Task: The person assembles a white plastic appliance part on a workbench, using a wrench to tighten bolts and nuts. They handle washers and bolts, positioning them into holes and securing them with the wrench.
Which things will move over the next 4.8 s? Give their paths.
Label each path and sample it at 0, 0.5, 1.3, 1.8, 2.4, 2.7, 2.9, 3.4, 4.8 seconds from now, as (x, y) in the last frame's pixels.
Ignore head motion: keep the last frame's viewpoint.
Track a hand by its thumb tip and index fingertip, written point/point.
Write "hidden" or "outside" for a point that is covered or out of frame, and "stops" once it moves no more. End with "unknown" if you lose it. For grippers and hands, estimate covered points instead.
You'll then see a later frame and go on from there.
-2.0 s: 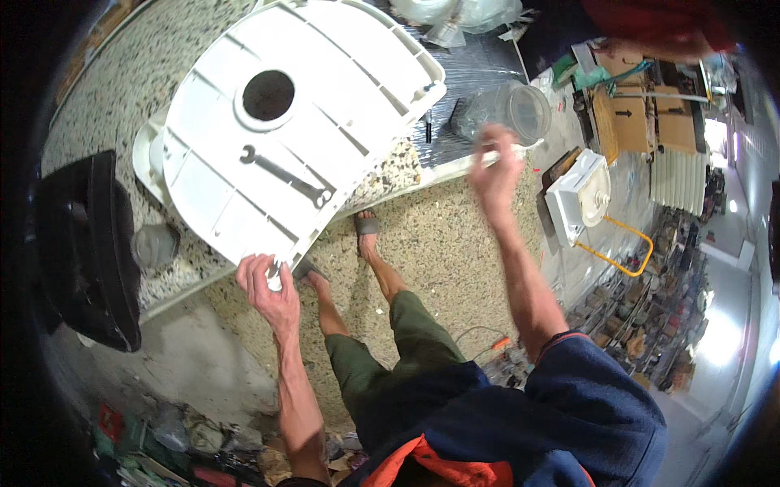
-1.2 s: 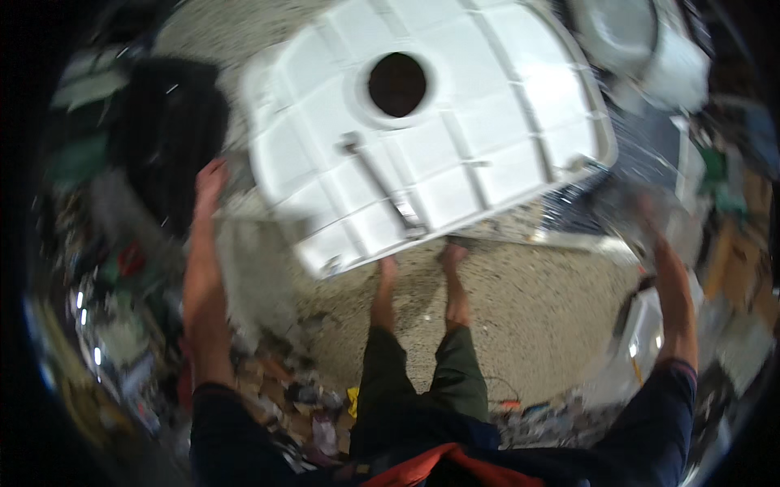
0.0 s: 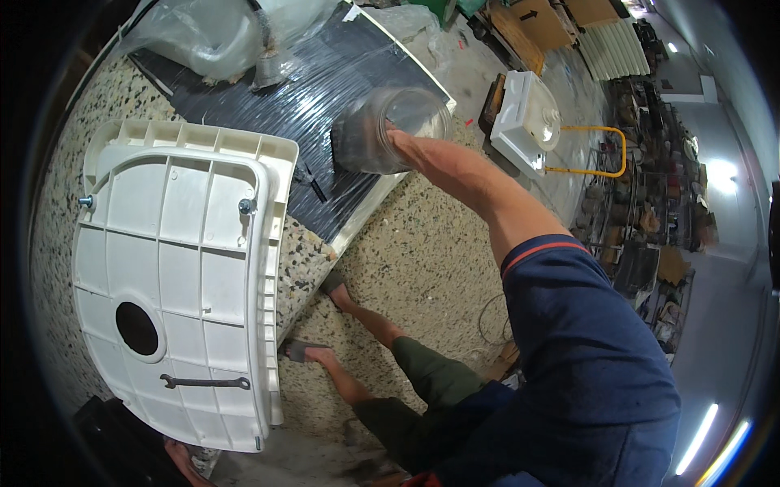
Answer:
left hand: (164, 423)/(168, 428) (163, 447)/(162, 444) (258, 427)/(251, 421) (249, 425)/(235, 420) (261, 421)/(243, 420) (265, 420)/(245, 421) (267, 424)/(246, 424) (268, 424)/(254, 428) (262, 409)/(255, 413)
right hand: (372, 135)/(374, 139) (382, 113)/(385, 115) (320, 416)/(313, 407) (265, 438)/(262, 427) (260, 436)/(257, 429) (263, 437)/(250, 428) (261, 436)/(254, 425) (263, 434)/(259, 426) (270, 429)/(259, 424)

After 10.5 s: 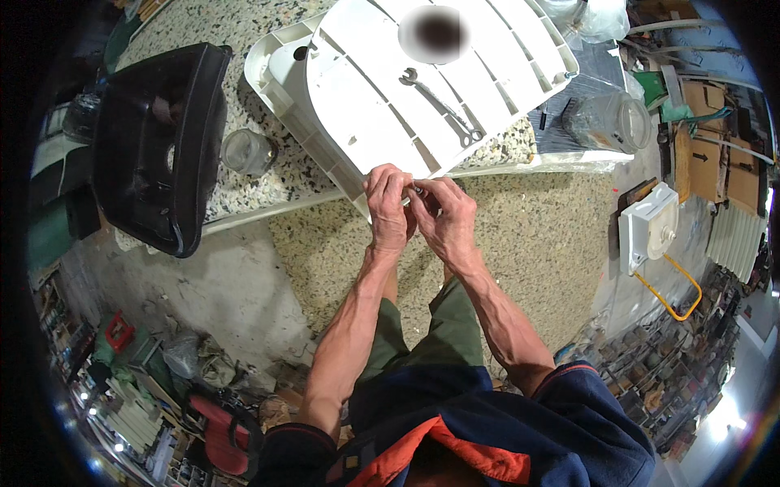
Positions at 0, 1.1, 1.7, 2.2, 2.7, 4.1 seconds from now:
right hand: (412, 197)/(419, 185) (418, 209)/(421, 191) (417, 214)/(409, 187) (421, 209)/(418, 190) (425, 213)/(415, 187) (444, 172)/(448, 160)

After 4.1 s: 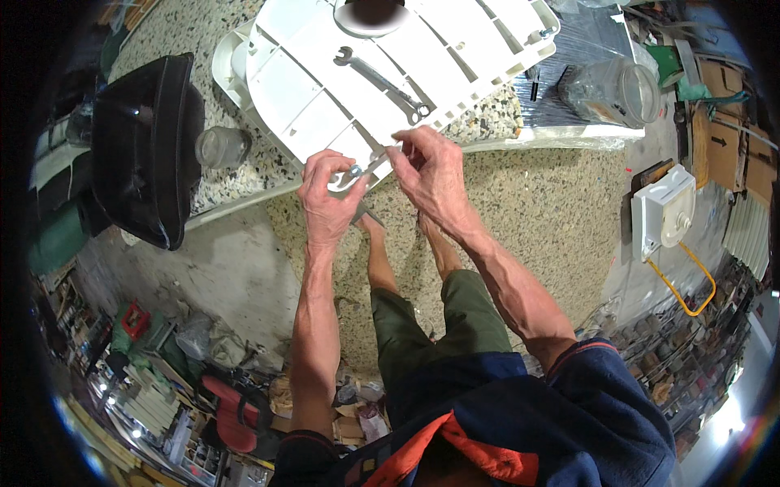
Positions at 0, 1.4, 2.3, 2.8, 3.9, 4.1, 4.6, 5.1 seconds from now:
steel combination wrench: (383, 84) (371, 188) (390, 183) (381, 173) (338, 170) (336, 166) (363, 175) (389, 183)
right hand: (390, 154)/(396, 141) (360, 201)/(353, 182) (388, 197)/(392, 177) (396, 176)/(399, 168) (349, 184)/(353, 174) (349, 182)/(356, 175) (362, 180)/(365, 164) (409, 195)/(403, 184)

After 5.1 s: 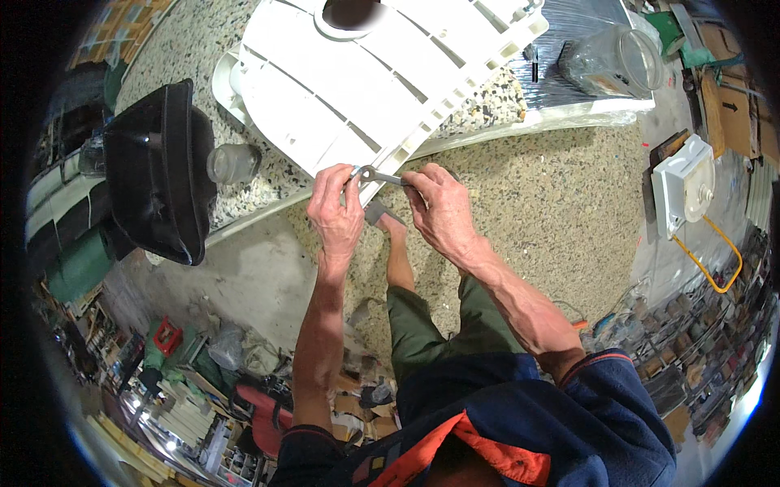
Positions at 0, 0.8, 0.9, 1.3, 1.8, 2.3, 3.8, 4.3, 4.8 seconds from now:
steel combination wrench: (392, 180) (367, 206) (385, 200) (391, 174) (393, 179) (390, 204) hidden hidden (384, 83)
left hand: (354, 177)/(352, 168) (355, 177)/(352, 169) (356, 177)/(353, 168) (357, 179)/(355, 168) (361, 178)/(359, 168) (368, 176)/(365, 168) (368, 175)/(364, 169) (372, 176)/(370, 169) (366, 181)/(365, 166)
right hand: (414, 190)/(407, 180) (369, 221)/(370, 220) (393, 215)/(394, 213) (410, 180)/(413, 184) (415, 184)/(417, 186) (398, 218)/(396, 219) (380, 209)/(381, 209) (382, 214)/(383, 216) (395, 96)/(404, 84)

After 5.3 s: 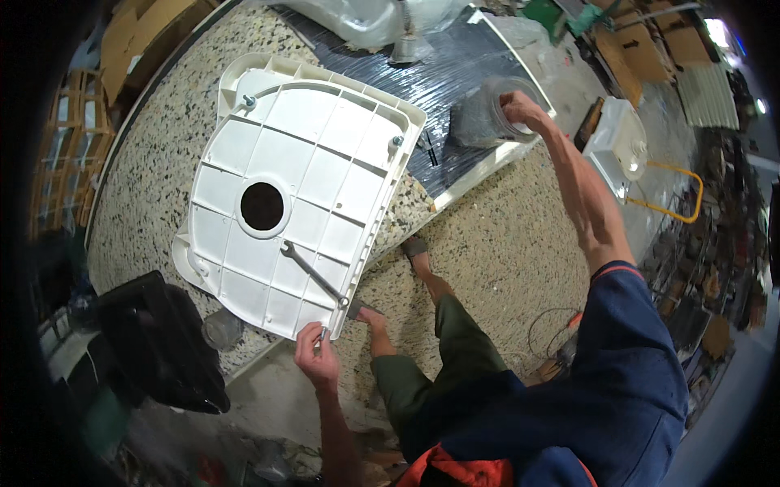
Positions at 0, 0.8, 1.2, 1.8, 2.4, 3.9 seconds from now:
left hand: (326, 333)/(322, 327) (325, 343)/(320, 333) (220, 254)/(191, 257) (215, 253)/(197, 255) (221, 243)/(202, 244) (225, 254)/(211, 251)
right hand: (503, 110)/(496, 112) (520, 105)/(522, 103) (396, 107)/(388, 98) (199, 241)/(198, 244) (207, 246)/(200, 238) (251, 302)/(248, 299)

